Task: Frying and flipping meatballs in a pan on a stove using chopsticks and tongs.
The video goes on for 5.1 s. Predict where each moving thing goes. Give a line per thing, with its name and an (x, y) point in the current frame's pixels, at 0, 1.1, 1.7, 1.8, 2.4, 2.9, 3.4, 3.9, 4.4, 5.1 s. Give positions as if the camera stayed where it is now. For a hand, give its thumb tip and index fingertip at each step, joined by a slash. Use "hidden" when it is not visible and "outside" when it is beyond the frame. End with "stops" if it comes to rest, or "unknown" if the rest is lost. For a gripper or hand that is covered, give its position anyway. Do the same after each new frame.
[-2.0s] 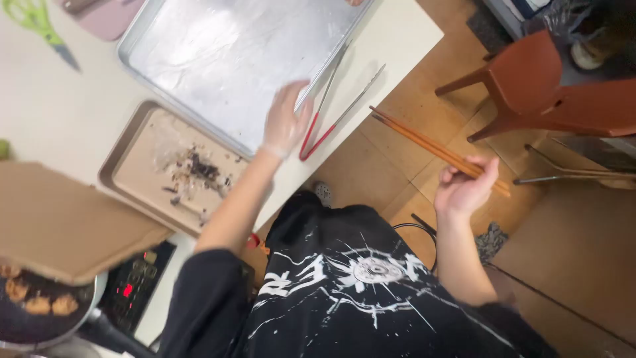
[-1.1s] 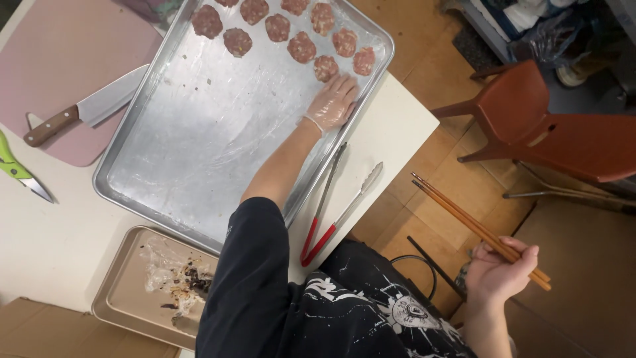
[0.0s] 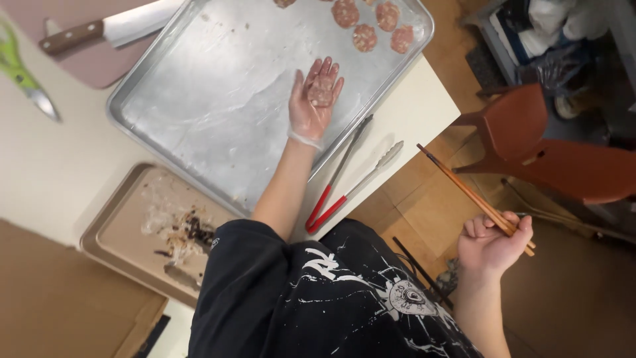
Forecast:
wooden chopsticks: (475, 199) (333, 166) (380, 171) (390, 158) (480, 164) (497, 165) (475, 128) (461, 118) (396, 112) (283, 181)
raw pink meatball: (320, 92) hidden (124, 236) stops
raw pink meatball: (284, 2) (284, 2) (284, 2) (284, 2) (284, 2) (281, 14) (278, 25) (275, 37) (201, 146) (68, 343)
left hand: (297, 75)/(320, 64) (18, 329)/(31, 298) outside (297, 328)/(307, 317) (323, 89)/(313, 72) outside outside (250, 30)/(263, 19) (196, 170)/(215, 172) (8, 357)/(50, 340)
right hand: (530, 219)/(508, 221) (386, 170)/(369, 185) (428, 178)/(409, 180) (435, 158)/(418, 165) (529, 174)/(507, 174) (542, 177)/(523, 175) (521, 135)/(500, 136) (506, 120)/(488, 124) (436, 105)/(422, 114) (321, 167)/(310, 183)

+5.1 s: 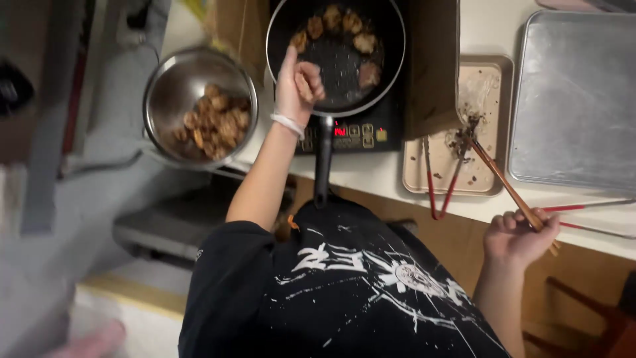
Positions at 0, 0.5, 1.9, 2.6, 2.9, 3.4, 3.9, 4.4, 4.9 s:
wooden chopsticks: (510, 191) (496, 204) outside (384, 85) (392, 80) (374, 91) (568, 145) (620, 283) (585, 290)
raw pink meatball: (369, 75) (369, 75) (369, 75) (355, 81) (328, 79) stops
raw pink meatball: (307, 87) hidden (347, 106) (347, 106) (347, 106) (354, 99) (324, 109) stops
left hand: (283, 46)/(309, 72) (342, 54)/(337, 79) (321, 135)/(322, 133) (262, 149)/(267, 146) (258, 149)/(262, 146) (259, 149)/(263, 147) (310, 197)/(310, 177) (509, 234)/(510, 230) outside
right hand: (559, 220)/(537, 218) (538, 238)/(517, 230) outside (379, 89)/(386, 81) (384, 76)/(395, 78) (369, 87)/(373, 87) (630, 180)/(606, 170) outside (619, 323)/(600, 311)

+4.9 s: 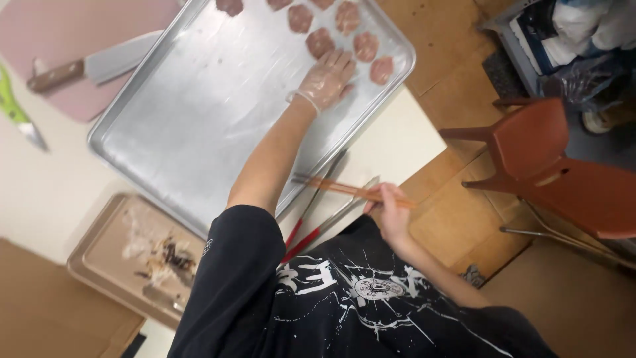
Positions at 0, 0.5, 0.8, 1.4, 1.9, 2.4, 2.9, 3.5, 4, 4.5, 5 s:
wooden chopsticks: (353, 191) (345, 190) (344, 188) (315, 159) (264, 183) (268, 206) outside outside outside outside outside
raw pink meatball: hidden hidden (297, 81) (104, 357) outside outside stops
left hand: (349, 89)/(353, 64) (335, 110)/(338, 95) (305, 78)/(307, 70) (155, 274)/(157, 245) outside outside outside outside outside outside outside
right hand: (385, 188)/(373, 192) (374, 181)/(363, 187) (373, 177)/(362, 184) (340, 145)/(334, 151) (298, 179)/(289, 185) (304, 211)/(296, 213) outside outside outside outside outside

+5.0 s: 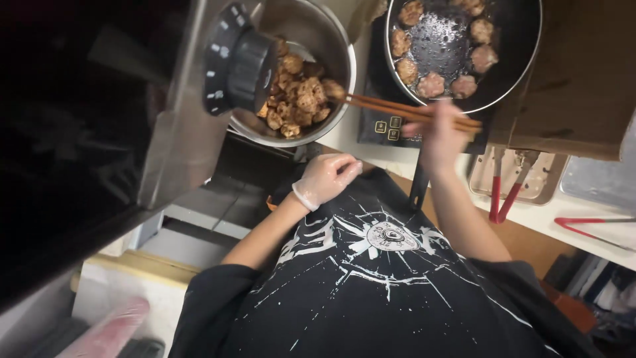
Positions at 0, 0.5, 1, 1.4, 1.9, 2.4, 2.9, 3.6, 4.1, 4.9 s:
wooden chopsticks: (409, 111) (474, 34) (435, 27) (446, 54) (432, 45) (475, 73) (472, 64) (461, 43) (385, 121) (460, 73)
browned meatball: (333, 91) (308, 107) (308, 107) (308, 107) (308, 107) (308, 107) hidden hidden hidden hidden
browned meatball: (404, 5) (404, 5) (404, 5) (404, 5) (418, 11) (416, 23) (287, 137) hidden hidden hidden
browned meatball: (473, 5) (473, 5) (473, 5) (473, 5) (473, 5) (473, 5) (473, 5) (447, 3) (338, 91) hidden
browned meatball: (482, 31) (482, 31) (482, 31) (482, 31) (482, 31) (482, 31) (482, 31) (482, 31) (482, 31) (444, 37)
left hand: (359, 167)/(356, 168) (344, 176)/(341, 174) (342, 175)/(338, 176) (341, 176)/(338, 176) (339, 175)/(335, 176) (342, 176)/(339, 177) (347, 182)/(343, 182) (345, 182)/(343, 183) (350, 184)/(347, 185) (343, 191)/(340, 192)
right hand: (445, 103)/(424, 114) (492, 30)/(486, 32) (444, 28)/(439, 33) (466, 52)/(455, 56) (428, 52)/(431, 49) (528, 75)/(504, 81) (490, 64)/(477, 64) (478, 36)/(467, 42) (413, 118)/(399, 125) (457, 76)/(460, 75)

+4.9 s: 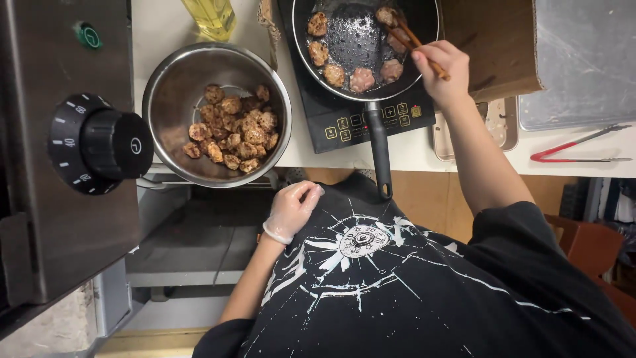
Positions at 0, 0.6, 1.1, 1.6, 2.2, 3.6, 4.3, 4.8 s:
wooden chopsticks: (417, 48) (441, 15) (427, 30) (400, 17) (392, 26) (390, 85) (253, 112) (397, 38)
browned meatball: (387, 17) (375, 4) (360, 1) outside outside (314, 65) hidden hidden
left hand: (319, 190)/(318, 190) (319, 191)/(317, 191) (319, 191)/(318, 191) (319, 191)/(318, 190) (321, 191)/(317, 190) (314, 187)/(311, 185) (307, 190)/(305, 188) (305, 193)/(303, 191)
right hand: (415, 52)/(417, 51) (486, 2)/(465, 13) (441, 23)/(434, 23) (412, 13)/(403, 19) (390, 26)/(392, 25) (436, 75)/(417, 84) (265, 97)/(259, 103) (425, 31)/(410, 43)

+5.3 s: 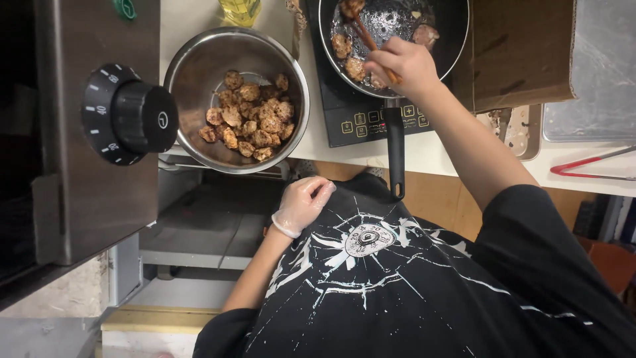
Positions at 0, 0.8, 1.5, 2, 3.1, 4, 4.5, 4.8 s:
wooden chopsticks: (374, 47) (404, 31) (463, 17) (438, 47) (401, 37) (281, 119) (457, 100) (460, 74)
browned meatball: (351, 7) outside (399, 6) (402, 12) (366, 6) hidden hidden hidden
left hand: (332, 187)/(328, 187) (332, 189)/(329, 187) (332, 189)/(329, 187) (344, 182)/(340, 181) (311, 191)/(311, 192) (320, 194)/(318, 193) (325, 191)/(324, 191) (340, 186)/(336, 186)
right hand: (364, 71)/(370, 61) (394, 41)/(399, 37) (504, 3)/(479, 14) (441, 50)/(443, 49) (397, 47)/(400, 43) (300, 117)/(293, 121) (491, 96)/(463, 107) (457, 75)/(460, 73)

